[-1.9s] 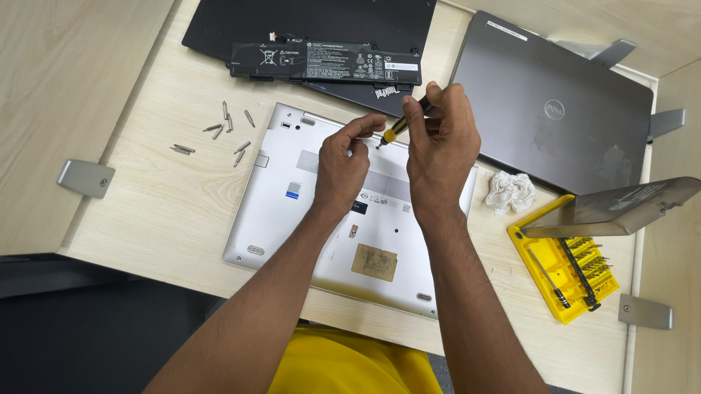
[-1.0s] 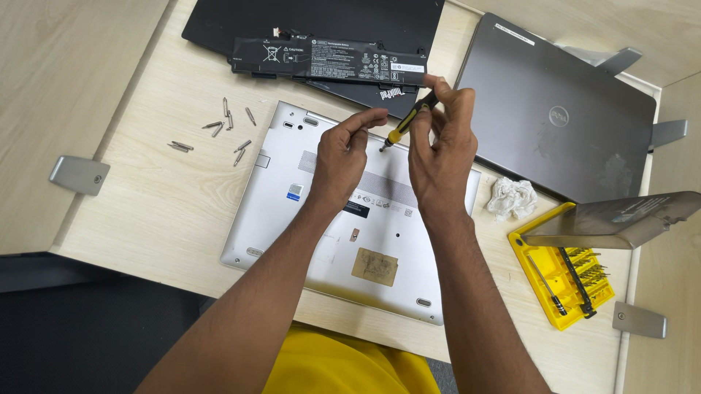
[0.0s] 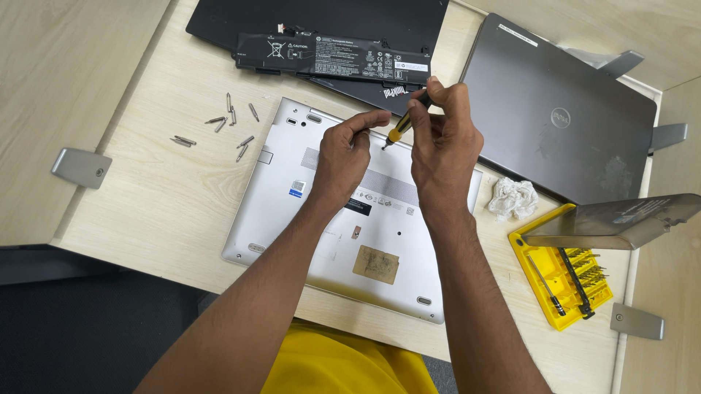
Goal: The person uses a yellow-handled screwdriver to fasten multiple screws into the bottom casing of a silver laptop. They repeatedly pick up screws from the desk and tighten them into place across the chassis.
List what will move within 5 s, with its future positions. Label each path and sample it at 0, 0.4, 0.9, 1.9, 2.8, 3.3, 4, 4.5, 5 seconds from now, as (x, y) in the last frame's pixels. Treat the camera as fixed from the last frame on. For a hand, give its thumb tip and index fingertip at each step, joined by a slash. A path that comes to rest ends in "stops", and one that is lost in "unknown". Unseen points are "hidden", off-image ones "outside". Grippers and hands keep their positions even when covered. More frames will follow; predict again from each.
yellow and black screwdriver: (409, 118) (418, 120) (414, 120) (418, 119) (437, 124) (424, 122) (422, 123) (415, 120) (424, 123)
left hand: (365, 133)/(388, 118) (374, 143)/(390, 121) (368, 149)/(386, 128) (375, 147)/(387, 129) stops
right hand: (414, 101)/(426, 100) (432, 104)/(447, 99) (419, 101)/(440, 95) (416, 98)/(444, 97) (438, 102)/(473, 107) (425, 104)/(455, 101) (424, 110)/(449, 100) (424, 107)/(441, 92) (416, 104)/(453, 105)

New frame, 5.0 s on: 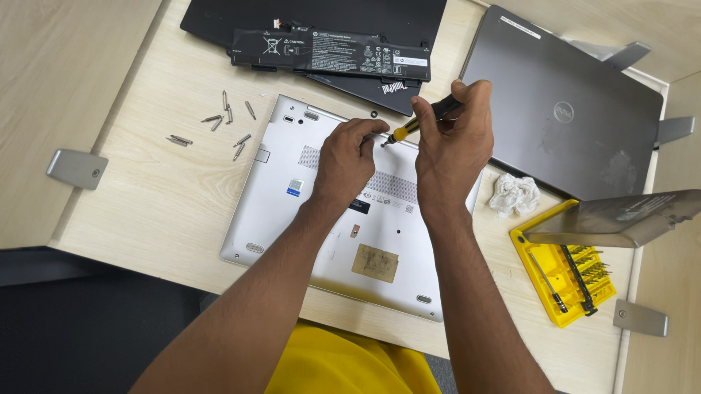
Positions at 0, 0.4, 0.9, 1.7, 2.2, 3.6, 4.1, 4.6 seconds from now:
yellow and black screwdriver: (422, 120) (448, 124) (426, 119) (369, 106) (345, 97) (342, 101) (335, 102) (371, 103)
small metal screwdriver bit: (384, 144) (400, 144) (372, 135) (315, 125) (202, 153) (208, 140) stops
small metal screwdriver bit: (182, 139) (182, 139) (182, 139) (182, 139) (182, 139) (177, 136) (186, 129) (306, 113)
left hand: (371, 144)/(384, 128) (372, 144)/(385, 128) (380, 149)/(389, 123) (309, 130)/(310, 129) (207, 148)/(205, 148) (160, 154)/(156, 138) (166, 139)/(164, 133) (290, 121)/(289, 114)
right hand: (414, 101)/(453, 102) (450, 103)/(486, 105) (436, 102)/(469, 98) (387, 91)/(418, 77) (363, 81)/(397, 68) (361, 86)/(395, 76) (352, 87)/(384, 78) (392, 91)/(424, 83)

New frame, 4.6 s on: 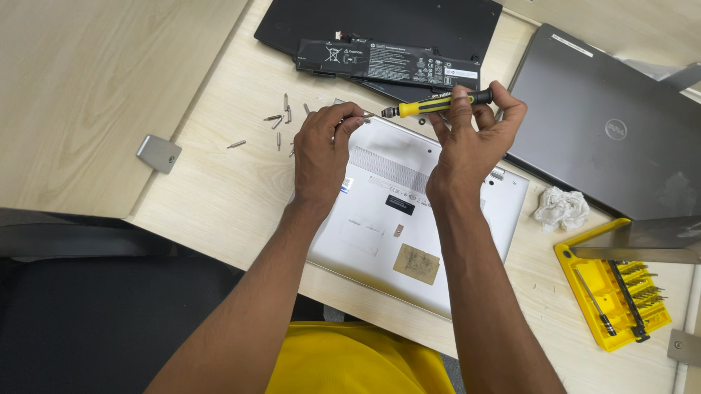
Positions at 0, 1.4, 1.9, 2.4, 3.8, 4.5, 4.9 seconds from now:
yellow and black screwdriver: (436, 104) (479, 117) (471, 117) (465, 117) (454, 118) (475, 102) (440, 102)
small metal screwdriver bit: (368, 115) (432, 140) (432, 141) (432, 144) (428, 146) (415, 128) (380, 124)
left hand: (360, 118)/(359, 113) (403, 140)/(406, 133) (404, 142)/(407, 136) (402, 140)/(407, 135) (405, 142)/(426, 126) (418, 139)/(419, 132) (377, 126)/(379, 124)
right hand: (459, 92)/(488, 86) (487, 106)/(513, 89) (477, 106)/(497, 88) (465, 103)/(486, 90) (459, 102)/(469, 101) (498, 80)/(527, 68) (462, 85)/(487, 72)

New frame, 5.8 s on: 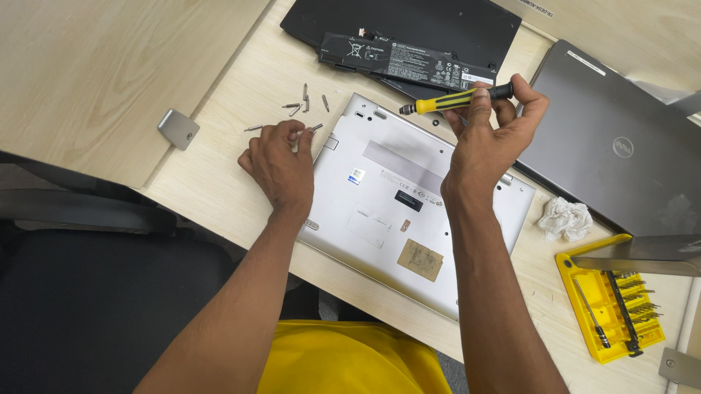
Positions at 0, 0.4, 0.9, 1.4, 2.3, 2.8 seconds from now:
yellow and black screwdriver: (455, 101) (459, 104) (474, 107) (498, 115) (511, 119) (487, 119)
small metal screwdriver bit: (310, 133) (308, 133) (408, 117) (435, 116) (459, 139) (452, 143)
left hand: (308, 137)/(302, 134) (310, 132)/(306, 131) (403, 117)/(405, 117) (429, 117)/(432, 116) (431, 130)/(434, 129) (431, 133)/(432, 133)
right hand: (479, 91)/(510, 80) (485, 92)/(514, 85) (501, 99)/(529, 91) (528, 109)/(556, 103) (528, 108)/(557, 92) (499, 108)/(516, 90)

